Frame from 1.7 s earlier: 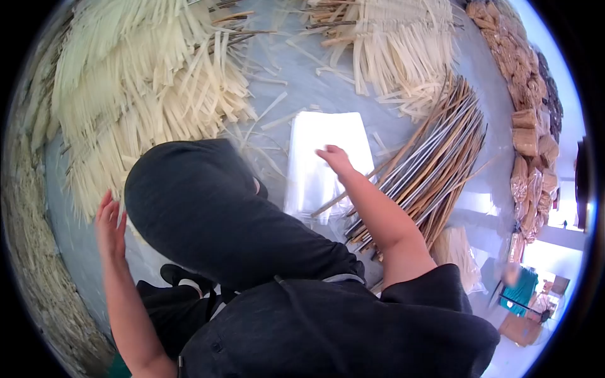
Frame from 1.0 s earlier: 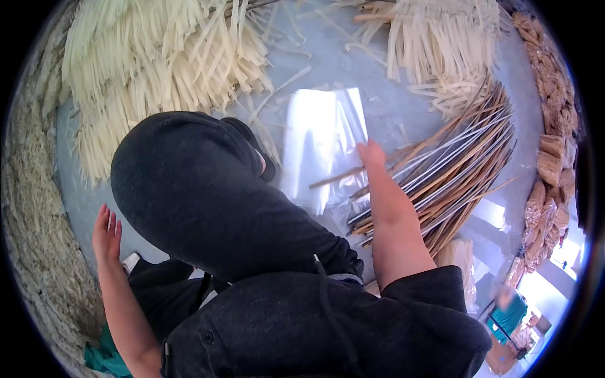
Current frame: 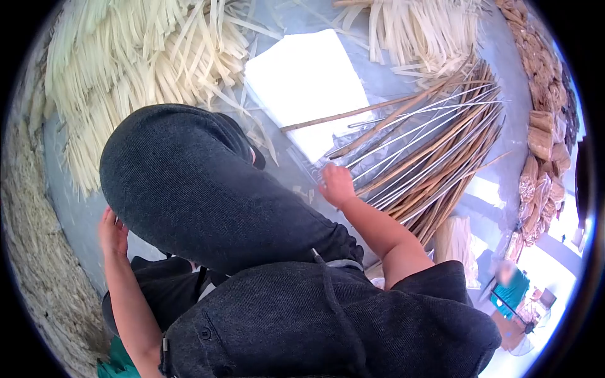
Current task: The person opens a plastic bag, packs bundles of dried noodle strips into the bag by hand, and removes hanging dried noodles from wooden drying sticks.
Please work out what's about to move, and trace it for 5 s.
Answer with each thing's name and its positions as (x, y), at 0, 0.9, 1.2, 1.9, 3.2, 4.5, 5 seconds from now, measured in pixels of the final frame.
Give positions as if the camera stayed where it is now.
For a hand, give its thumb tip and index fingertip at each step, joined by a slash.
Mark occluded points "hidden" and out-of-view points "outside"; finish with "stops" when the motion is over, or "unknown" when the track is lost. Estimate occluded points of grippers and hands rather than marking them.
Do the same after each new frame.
clear plastic bag: (312, 109) (343, 118) hidden (84, 279) (65, 279) (81, 274) (81, 282)
left hand: (112, 206)/(115, 198) (90, 233)/(91, 221) (54, 286)/(54, 249) (79, 283)/(79, 278) (71, 270)/(74, 259) (81, 264)/(75, 254) (71, 274)/(70, 266)
right hand: (317, 190)/(318, 173) (419, 85)/(406, 71) unknown

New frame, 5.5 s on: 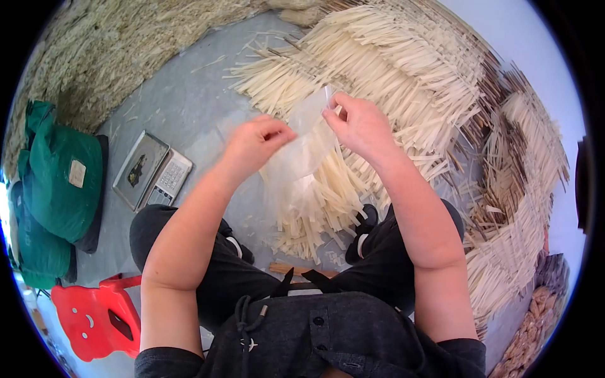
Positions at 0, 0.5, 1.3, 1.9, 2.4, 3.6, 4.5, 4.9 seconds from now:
clear plastic bag: (295, 156) (283, 138) (268, 158) (279, 165) (258, 103) (269, 163) (210, 157) (212, 201)
left hand: (287, 130)/(283, 131) (269, 132)/(271, 133) (263, 126)/(264, 130) (251, 134)/(249, 135) (215, 107)/(224, 95) (231, 152)/(240, 143) (132, 164)/(142, 143) (174, 194)/(169, 192)
right hand: (335, 116)/(339, 120) (344, 87)/(353, 87) (269, 193)/(262, 187) (283, 219)/(276, 215) (306, 157)/(289, 147) (317, 126)/(313, 110) (275, 96)/(272, 94) (272, 164)/(267, 142)

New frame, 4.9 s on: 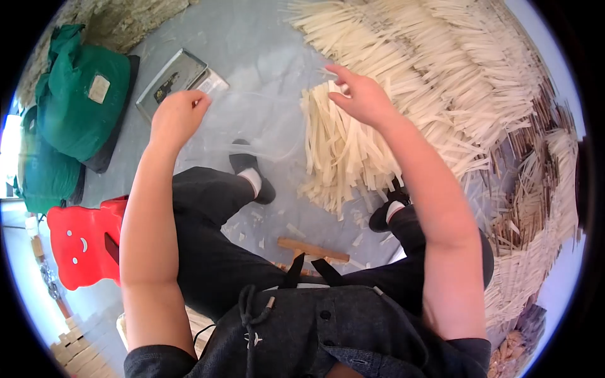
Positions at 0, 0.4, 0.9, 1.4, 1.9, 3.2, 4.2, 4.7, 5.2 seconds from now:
clear plastic bag: (251, 118) (201, 118) (175, 122) (227, 113) (246, 104) stops
bundle of dried noodle strips: (329, 146) (329, 146) (329, 146) (329, 146) (329, 146) (329, 146) (322, 144) (312, 147) (318, 146)
left hand: (208, 101)/(201, 100) (130, 85)/(134, 75) (197, 145)/(194, 135) (250, 142)/(247, 135) (279, 141)/(276, 144) (306, 121)/(307, 119) (314, 113)/(308, 117) (306, 122)/(292, 123) (308, 121)/(290, 124)
right hand: (334, 91)/(332, 67) (444, 168)/(438, 142) (411, 169)/(405, 150) (311, 165)/(306, 160) (305, 122)/(305, 121) (346, 111)/(351, 102) (327, 124)/(338, 117) (335, 121)/(335, 115) (353, 138)/(355, 139)

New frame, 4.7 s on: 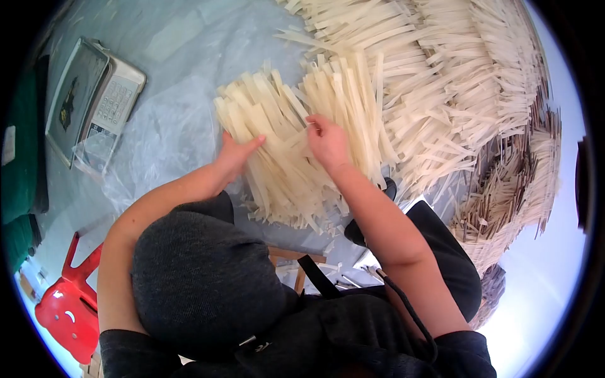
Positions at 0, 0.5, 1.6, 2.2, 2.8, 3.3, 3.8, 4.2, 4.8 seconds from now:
bundle of dried noodle strips: (269, 146) (278, 145) (282, 147) (267, 148) (256, 150) (263, 145) stops
left hand: (262, 134)/(240, 126) (265, 133)/(238, 127) (272, 143)/(234, 116) (254, 141)/(237, 130) (239, 139)/(235, 131) (249, 146)/(242, 136) (245, 144)/(244, 143) (215, 117)/(216, 119) (241, 149)/(246, 137)
right hand: (307, 132)/(306, 118) (331, 152)/(333, 151) (351, 195)/(358, 193) (251, 141)/(278, 115) (243, 170)/(272, 124) (260, 161)/(279, 111) (258, 162)/(280, 110) unknown

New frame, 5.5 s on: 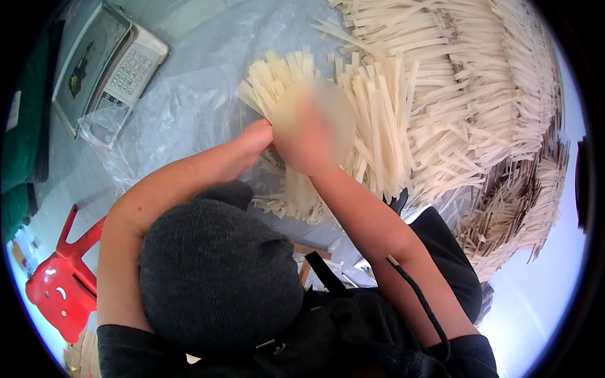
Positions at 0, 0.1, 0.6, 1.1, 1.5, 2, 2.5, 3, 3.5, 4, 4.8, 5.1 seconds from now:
clear plastic bag: (165, 123) (165, 123) (165, 123) (165, 123) (164, 146) (133, 158) (147, 148) (149, 134) (201, 113) (182, 147) (176, 132) (182, 131)
bundle of dried noodle strips: (293, 132) (295, 132) (303, 126) (351, 130) (316, 138) (274, 158) (252, 153) (257, 154) (253, 153) (229, 163) (224, 177) (233, 172)
left hand: (291, 130)/(294, 126) (291, 128)/(293, 126) (291, 139)/(300, 128) (236, 136)/(241, 106) (219, 128)/(224, 122) (175, 109)/(181, 102) (243, 168)/(257, 160) (250, 192)/(266, 183) (232, 160)/(236, 156) (236, 218)/(238, 209) (237, 113)/(240, 100) (252, 144)/(253, 128)
right hand: (283, 141)/(313, 98) (285, 137)/(311, 96) (300, 130)/(330, 91) (350, 132)/(353, 108) (321, 156)/(315, 117) (284, 179)/(274, 133) (264, 174)/(260, 131) (253, 167)/(243, 136) (249, 157)/(242, 127) (226, 173)/(208, 142) (229, 185)/(219, 149) (223, 179)/(218, 147)

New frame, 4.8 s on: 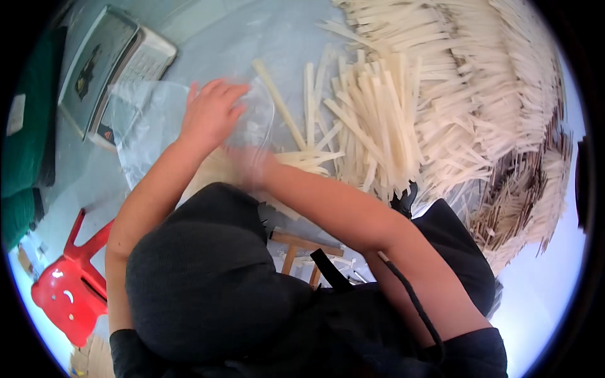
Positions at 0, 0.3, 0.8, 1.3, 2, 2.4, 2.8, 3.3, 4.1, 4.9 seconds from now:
clear plastic bag: (189, 128) (194, 128) (206, 136) (205, 140) (217, 130) stops
bundle of dried noodle strips: (236, 175) (245, 169) (260, 174) (260, 176) (276, 173) stops
few loose noodle strips: (301, 106) (301, 106) (313, 97) (438, 83) (453, 115) hidden hidden hidden hidden hidden
left hand: (249, 109)/(252, 97) (264, 140)/(265, 125) (259, 153)/(250, 155) (256, 155)/(249, 151) (352, 137)/(336, 124) (345, 126)/(332, 116) (359, 111)/(347, 118) (356, 108)/(333, 113) (357, 104)/(342, 107) (362, 115)/(337, 109)
right hand: (241, 182)/(231, 147) (235, 177)/(230, 145) (292, 118)/(313, 86) (435, 52)/(431, 39) (414, 118)/(413, 111) (415, 97)/(416, 93) (354, 124)/(375, 106) (394, 99)/(403, 98) (393, 103)/(392, 105) (394, 118)/(406, 102)

